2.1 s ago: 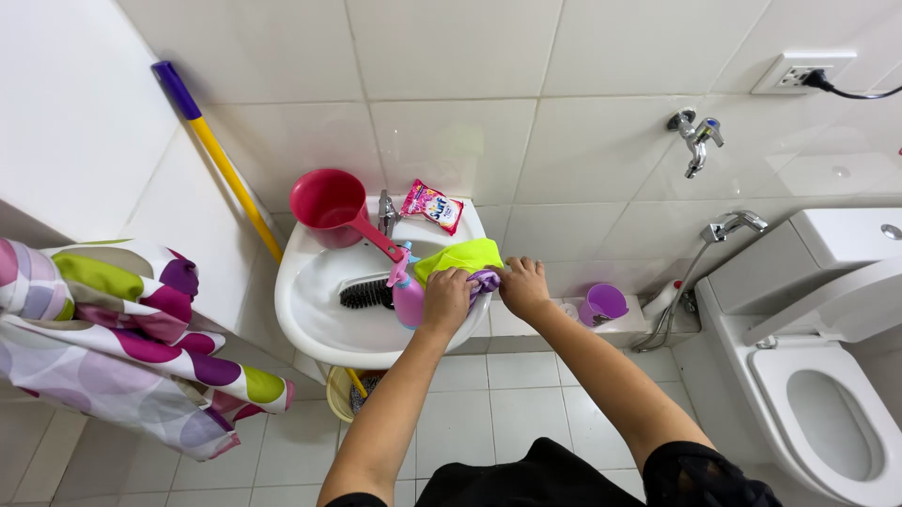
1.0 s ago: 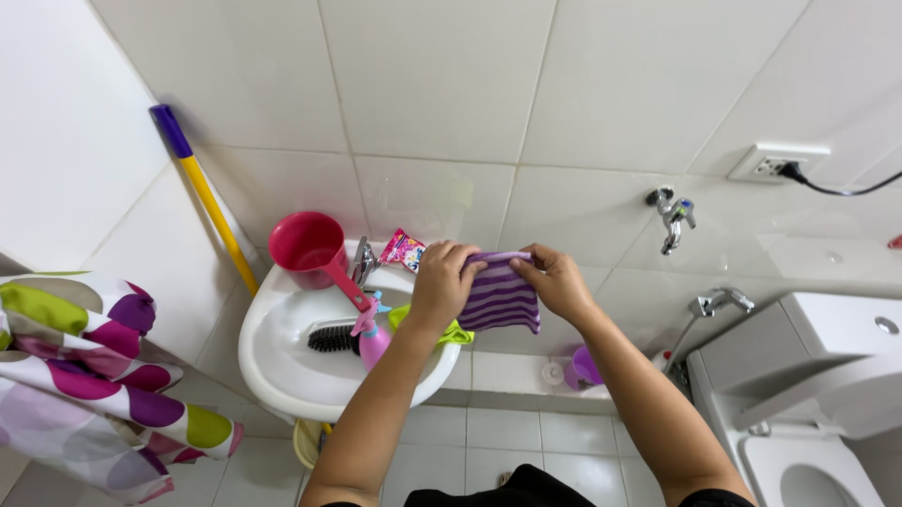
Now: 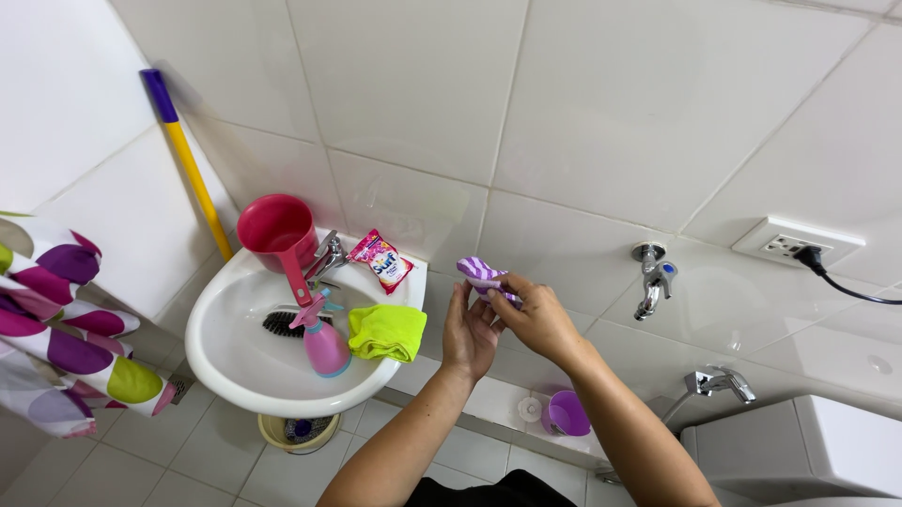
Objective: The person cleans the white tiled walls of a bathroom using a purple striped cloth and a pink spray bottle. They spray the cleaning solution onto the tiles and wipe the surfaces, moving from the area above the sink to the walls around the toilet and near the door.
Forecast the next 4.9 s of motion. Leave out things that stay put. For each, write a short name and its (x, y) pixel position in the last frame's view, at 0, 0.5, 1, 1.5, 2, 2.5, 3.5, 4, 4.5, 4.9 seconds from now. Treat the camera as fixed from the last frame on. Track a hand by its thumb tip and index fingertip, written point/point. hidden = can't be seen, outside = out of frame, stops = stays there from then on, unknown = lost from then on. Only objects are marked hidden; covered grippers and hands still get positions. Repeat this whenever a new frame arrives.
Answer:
purple striped cloth: (483, 277) (540, 286) (605, 108) (627, 9) (499, 64) (347, 64) (447, 270) (446, 369) (381, 379) (317, 305)
pink spray bottle: (323, 339) (323, 339) (323, 339) (323, 339) (323, 339) (323, 339) (323, 339) (323, 339) (338, 345) (340, 324)
left hand: (454, 286)/(479, 275) (501, 273)/(514, 276) (592, 144)/(588, 103) (628, 77)/(628, 16) (523, 131)/(527, 80) (408, 84)/(366, 61) (477, 292)/(480, 254) (435, 363)/(432, 345) (348, 367)/(347, 365) (301, 322)/(279, 320)
right hand: (492, 293)/(489, 284) (523, 266)/(520, 259) (612, 256)/(612, 227) (596, 246)/(598, 222) (567, 240)/(581, 210) (497, 246)/(513, 215) (493, 282)/(496, 275) (477, 339)/(470, 336) (420, 356)/(423, 350) (395, 298)/(397, 290)

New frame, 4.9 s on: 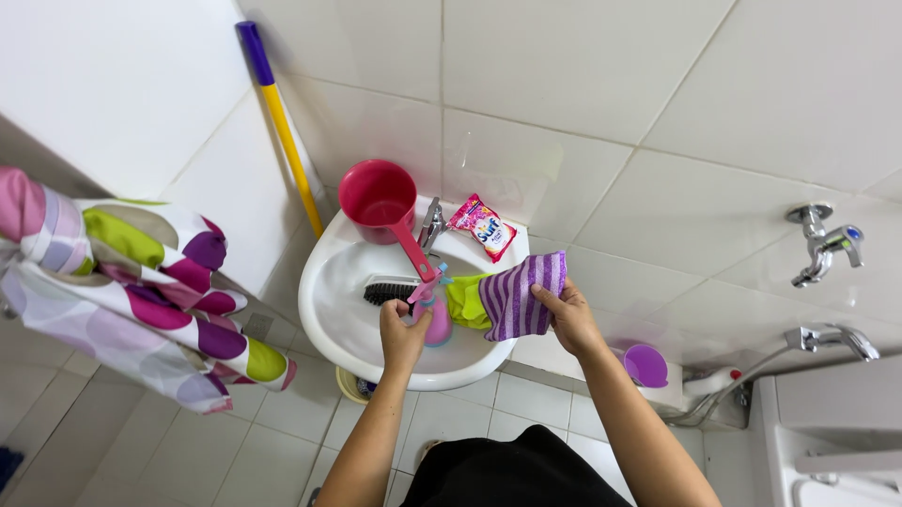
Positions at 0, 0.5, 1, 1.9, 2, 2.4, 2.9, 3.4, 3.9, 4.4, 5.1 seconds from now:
purple striped cloth: (521, 296) (485, 288) (513, 342) (513, 342) (513, 342) (513, 342) (513, 342) (520, 295) (491, 263) (524, 175) (585, 224)
pink spray bottle: (433, 311) (428, 294) (483, 334) (651, 472) (690, 501) (757, 499) (686, 400) (587, 352) (560, 309) (596, 262) (634, 280)
left hand: (430, 310)/(407, 309) (443, 297)/(430, 275) (502, 338)/(501, 313) (658, 427)/(650, 421) (693, 444)/(688, 436) (773, 480)/(765, 440) (695, 414)/(685, 360) (535, 349)/(529, 290) (471, 259)/(481, 255) (499, 174)/(517, 166) (553, 220)/(585, 215)
right hand: (537, 286)/(534, 278) (527, 295)/(537, 287) (561, 326)/(578, 313) (707, 462)/(706, 442) (721, 483)/(724, 457) (709, 502)/(775, 463) (632, 396)/(679, 357) (602, 314)/(604, 297) (575, 278)/(568, 258) (586, 239)/(578, 191) (613, 250)/(589, 229)

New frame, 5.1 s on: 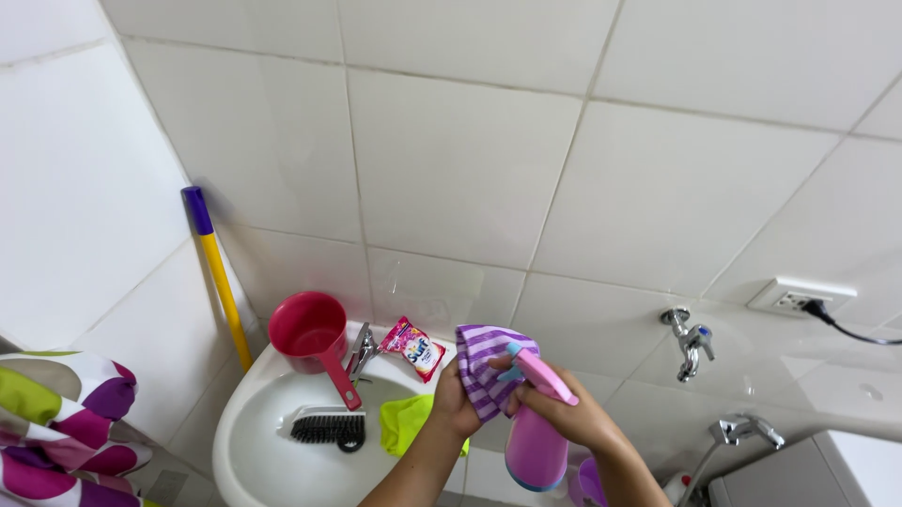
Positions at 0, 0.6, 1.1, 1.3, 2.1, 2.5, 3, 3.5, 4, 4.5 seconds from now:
purple striped cloth: (490, 363) (438, 120) (414, 114) (412, 110) (477, 115) (621, 76) (453, 70) (399, 89) (466, 208) (400, 212)
pink spray bottle: (537, 432) (582, 286) (547, 229) (541, 227) (589, 311) (606, 347) (562, 352) (531, 348) (532, 357) (531, 360)
left hand: (468, 349)/(498, 342) (477, 138)/(464, 98) (466, 143)/(441, 97) (461, 140)/(439, 96) (511, 153)/(511, 112) (654, 148)/(670, 85) (505, 88)/(476, 37) (444, 119)/(428, 73) (493, 218)/(470, 183) (426, 198)/(383, 194)
right hand: (518, 393)/(495, 368) (601, 234)/(590, 208) (576, 185)/(568, 159) (566, 181)/(558, 162) (623, 273)/(614, 245) (639, 309)/(634, 282) (586, 311)/(577, 286) (551, 310)/(541, 284) (547, 316)/(535, 295) (544, 320)/(533, 298)

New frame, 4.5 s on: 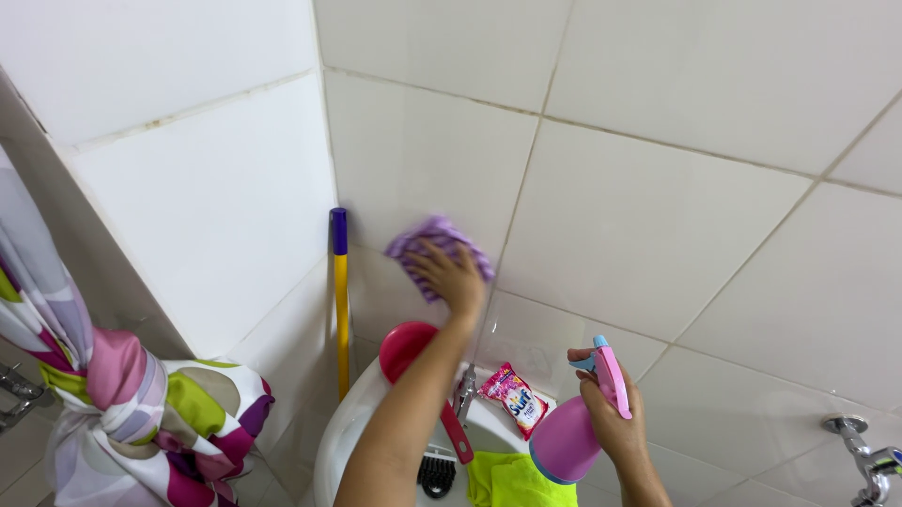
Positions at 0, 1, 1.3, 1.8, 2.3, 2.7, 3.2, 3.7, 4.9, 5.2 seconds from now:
purple striped cloth: (438, 258) (402, 86) (504, 148) (438, 131) (483, 281) (563, 243) (482, 189) (573, 310) (671, 255) (593, 130)
pink spray bottle: (575, 427) (582, 369) (571, 361) (559, 371) (582, 418) (602, 434) (617, 453) (643, 478) (649, 476) (675, 454)
left hand: (463, 244)/(419, 238) (449, 90)/(427, 48) (534, 194)/(541, 154) (482, 168)/(472, 124) (486, 313)/(504, 292) (584, 279)/(592, 246) (521, 202)/(500, 166) (562, 329)/(595, 323) (665, 292)/(705, 257) (616, 178)/(640, 123)
right hand: (589, 382)/(577, 357) (600, 326)/(593, 304) (592, 316)/(589, 301) (572, 323)/(572, 308) (597, 369)/(594, 352) (617, 388)/(612, 370) (636, 406)/(633, 387) (663, 432)/(659, 410) (666, 431)/(663, 406) (688, 408)/(683, 386)

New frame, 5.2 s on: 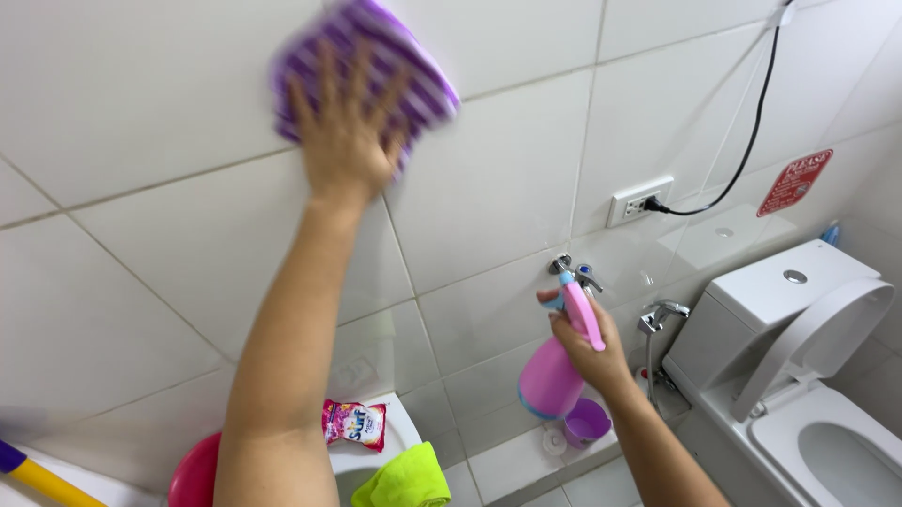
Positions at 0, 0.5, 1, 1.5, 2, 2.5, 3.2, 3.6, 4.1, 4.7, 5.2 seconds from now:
purple striped cloth: (364, 82) (331, 105) (381, 159) (529, 123) (490, 174) (428, 250) (472, 95) (591, 53) outside (558, 142) (660, 84)
pink spray bottle: (557, 363) (542, 322) (545, 325) (564, 341) (606, 331) (568, 333) (609, 320) (648, 316) (652, 322) (659, 316) (684, 342)
left hand: (412, 127)/(408, 61) (381, 134)/(362, 81) (423, 191)/(412, 145) (553, 157)/(559, 115) (526, 197)/(522, 161) (450, 278)/(452, 247) (506, 129)/(500, 80) (619, 101)/(636, 44) outside (568, 183)/(593, 148) (671, 134)/(697, 88)
right hand: (554, 318)/(545, 301) (564, 272)/(550, 253) (560, 276)/(542, 267) (578, 290)/(567, 271) (621, 286)/(611, 270) (571, 293)/(570, 275) (624, 274)/(626, 256) (659, 266)/(648, 248) (659, 272)/(646, 255) (670, 264)/(656, 247) (703, 295)/(694, 279)

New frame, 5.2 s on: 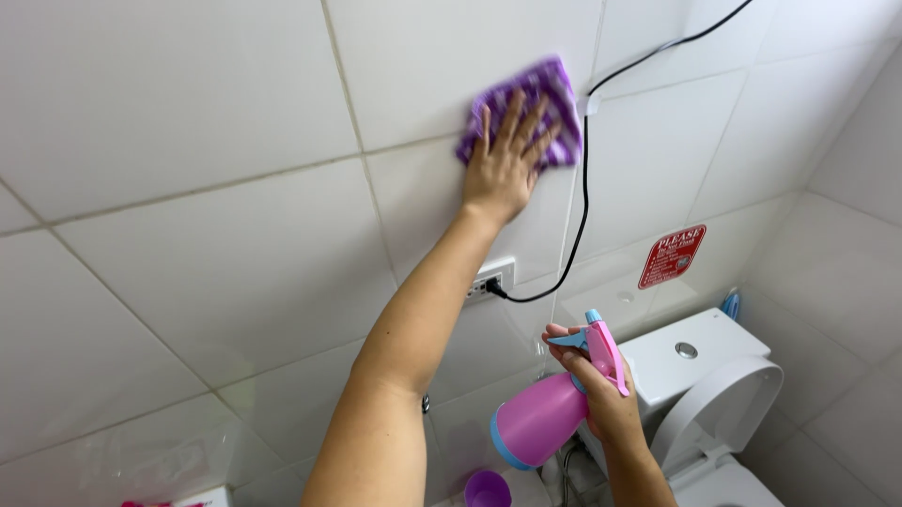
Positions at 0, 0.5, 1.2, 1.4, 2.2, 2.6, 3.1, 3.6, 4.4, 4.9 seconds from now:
purple striped cloth: (526, 117) (378, 219) (361, 312) (231, 319) (373, 367) (277, 349) (445, 344) (456, 337) (562, 306) (604, 268)
pink spray bottle: (551, 407) (510, 429) (434, 478) (418, 478) outside outside (524, 448) (575, 406) (648, 370) (678, 359)
left hand: (545, 169)/(562, 122) (406, 259)/(416, 220) (358, 333)/(386, 314) (271, 330)/(242, 301) (370, 389)/(389, 365) (315, 355)/(299, 330) (438, 365)/(456, 340) (458, 354)/(468, 328) (554, 325)/(573, 302) (599, 286)/(617, 263)
right hand: (570, 352)/(564, 332) (523, 373)/(513, 348) (448, 423)/(439, 397) (429, 424)/(421, 398) (439, 464)/(428, 439) (458, 459)/(446, 436) (520, 412)/(508, 395) (568, 372)/(556, 364) (646, 343)/(633, 329) (679, 331)/(665, 317)

